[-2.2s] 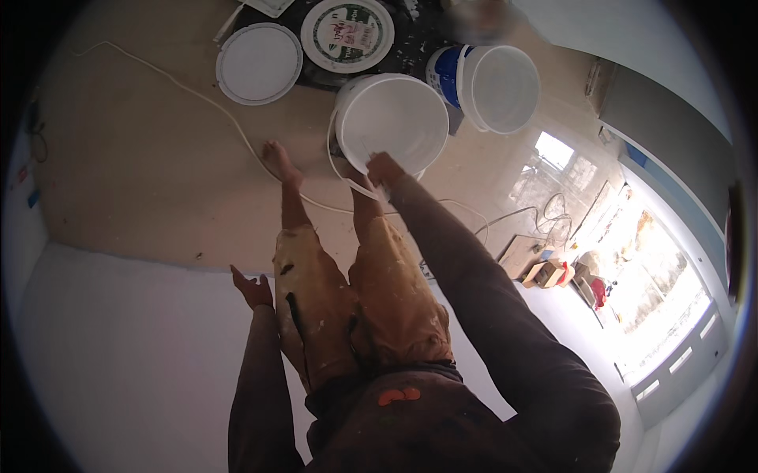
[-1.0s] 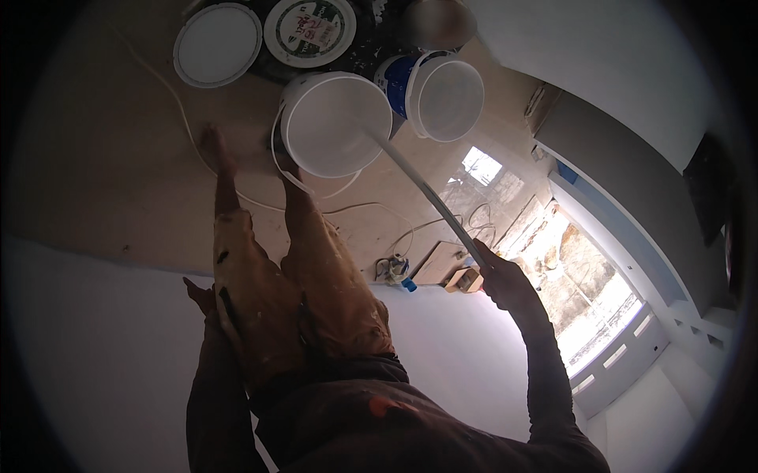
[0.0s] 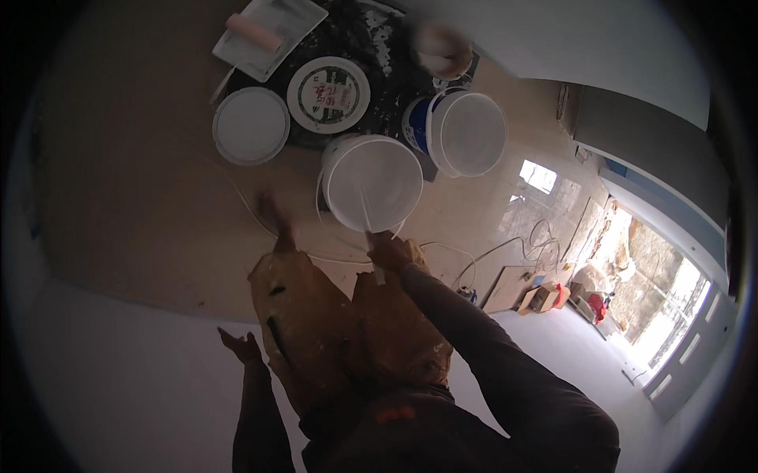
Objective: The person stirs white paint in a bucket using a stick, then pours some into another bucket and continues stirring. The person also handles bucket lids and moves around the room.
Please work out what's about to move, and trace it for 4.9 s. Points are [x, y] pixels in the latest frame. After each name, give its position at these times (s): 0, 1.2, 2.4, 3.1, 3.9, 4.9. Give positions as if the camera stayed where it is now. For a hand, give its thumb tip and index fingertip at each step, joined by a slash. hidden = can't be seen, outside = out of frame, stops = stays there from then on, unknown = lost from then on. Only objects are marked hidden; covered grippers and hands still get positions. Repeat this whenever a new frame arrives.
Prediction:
long stirring stick: [368, 222] [388, 225] stops
small paint-stained orange bucket: [442, 51] [429, 51] [412, 108] [414, 125] [417, 124] [426, 53]
left hand: [249, 334]/[219, 328] [362, 342]/[335, 341] [359, 327]/[330, 331] [361, 327]/[333, 335] [360, 328]/[332, 334] [411, 263]/[403, 262]
right hand: [370, 249]/[365, 230] [452, 62]/[453, 60] [458, 95]/[451, 83] [460, 113]/[456, 101] [464, 121]/[460, 112] [436, 74]/[435, 66]

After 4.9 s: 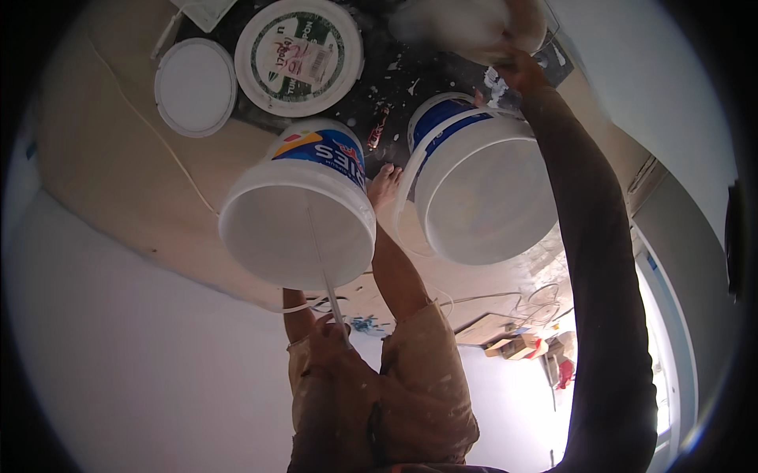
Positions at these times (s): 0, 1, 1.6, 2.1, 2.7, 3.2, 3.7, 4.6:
long stirring stick: [327, 278] [359, 240] [368, 241] [326, 253] [327, 253] [343, 266] [344, 259] [358, 239]
small paint-stained orange bucket: [488, 24] [456, 24] stops
left hand: [335, 328]/[331, 317] [205, 331]/[192, 306] [213, 320]/[203, 290] [188, 303]/[187, 282] [189, 299]/[184, 275] [196, 296]/[171, 265] [153, 263]/[137, 234] [169, 274]/[152, 243]
right hand: [494, 62]/[498, 49] [353, 262]/[363, 236] [350, 254]/[360, 247] [317, 277]/[326, 263] [321, 275]/[325, 256] [331, 282]/[344, 266] [322, 277]/[336, 261] [346, 267]/[354, 248]

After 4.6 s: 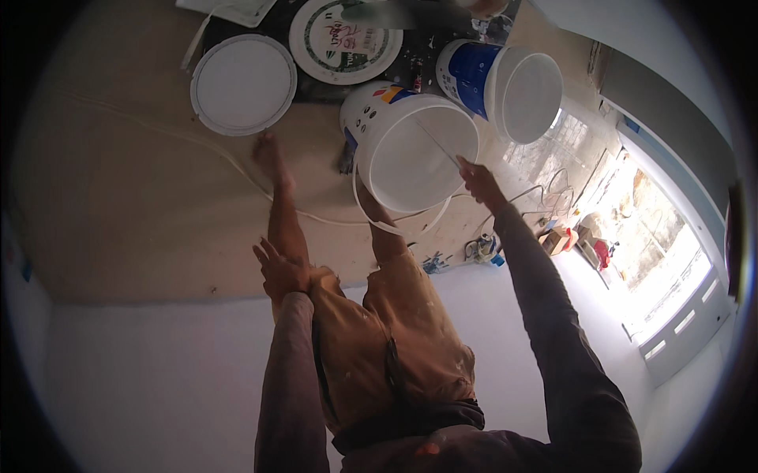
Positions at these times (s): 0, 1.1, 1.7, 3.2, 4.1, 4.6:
long stirring stick: [450, 157] [445, 175] [447, 181] [431, 158] [423, 199] [432, 202]
right hand: [457, 175]/[453, 162] [448, 198]/[443, 189] [449, 202]/[444, 193] [437, 174]/[434, 162] [428, 208]/[423, 194] [432, 209]/[429, 203]

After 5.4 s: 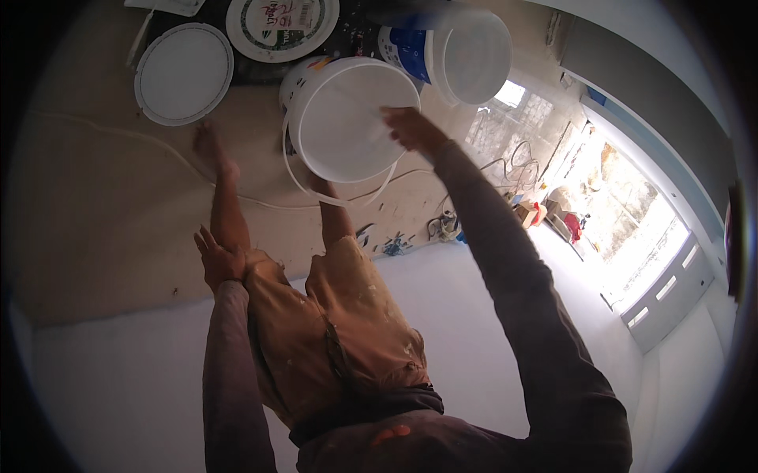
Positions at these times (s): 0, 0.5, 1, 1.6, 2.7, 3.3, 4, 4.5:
long stirring stick: [378, 111] [352, 115] [337, 139] [372, 112] [387, 119] [379, 150] [396, 164] [372, 168]
left hand: [233, 246]/[201, 226] [232, 243]/[200, 224] [237, 244]/[204, 224] [240, 245]/[206, 227] [232, 239]/[198, 220] [235, 242]/[204, 222] [227, 228]/[194, 204] [224, 226]/[194, 205]
right hand: [384, 126]/[376, 122] [354, 137]/[352, 131] [346, 158]/[342, 141] [379, 136]/[374, 121] [394, 140]/[391, 140] [374, 163]/[372, 155] [402, 177]/[394, 158] [388, 180]/[386, 175]

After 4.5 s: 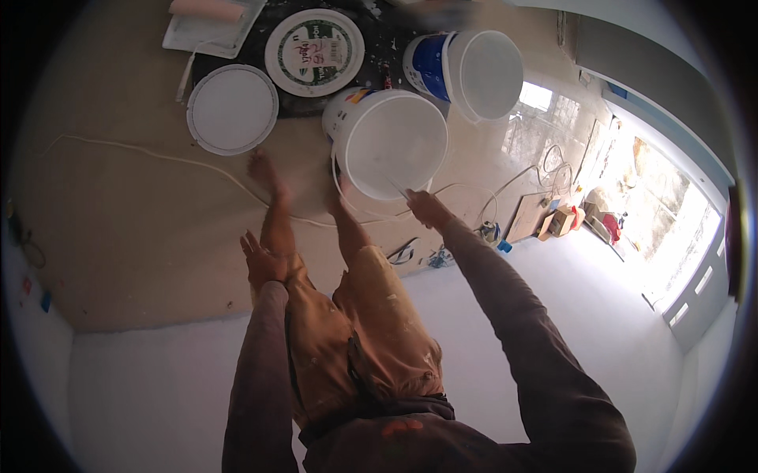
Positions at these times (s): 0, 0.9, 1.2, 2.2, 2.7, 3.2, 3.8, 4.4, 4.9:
long stirring stick: [403, 192] [396, 186] [395, 190] [358, 188] [366, 189] [390, 179] [440, 156] [448, 127] [434, 179]
left hand: [273, 250]/[245, 232] [280, 340]/[252, 334] [287, 358]/[260, 356] [293, 333]/[261, 332] [271, 316]/[231, 325] [248, 303]/[207, 305] [266, 298]/[225, 292] [267, 291]/[232, 281] [271, 287]/[235, 277]
right hand: [418, 202]/[416, 198] [402, 194]/[399, 176] [396, 187]/[393, 169] [359, 196]/[358, 193] [369, 199]/[366, 196] [383, 187]/[379, 184] [462, 170]/[459, 158] [472, 148]/[471, 137] [445, 194]/[440, 178]

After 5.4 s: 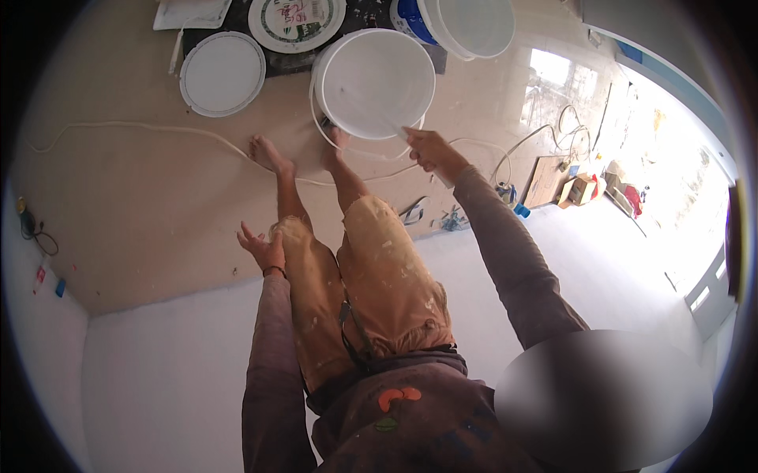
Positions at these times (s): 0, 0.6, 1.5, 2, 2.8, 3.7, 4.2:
long stirring stick: [398, 127] [395, 120] [411, 125] [368, 130] [407, 47] [381, 124] [377, 116]
left hand: [277, 231]/[240, 221] [320, 178]/[312, 168] outside outside [248, 275]/[234, 269] [230, 263]/[208, 255] [244, 289]/[219, 283]
right hand: [411, 143]/[404, 143] [412, 123]/[405, 119] [409, 139]/[409, 127] [394, 142]/[391, 140] [416, 57]/[413, 55] [389, 145]/[390, 145] [386, 136]/[382, 132]

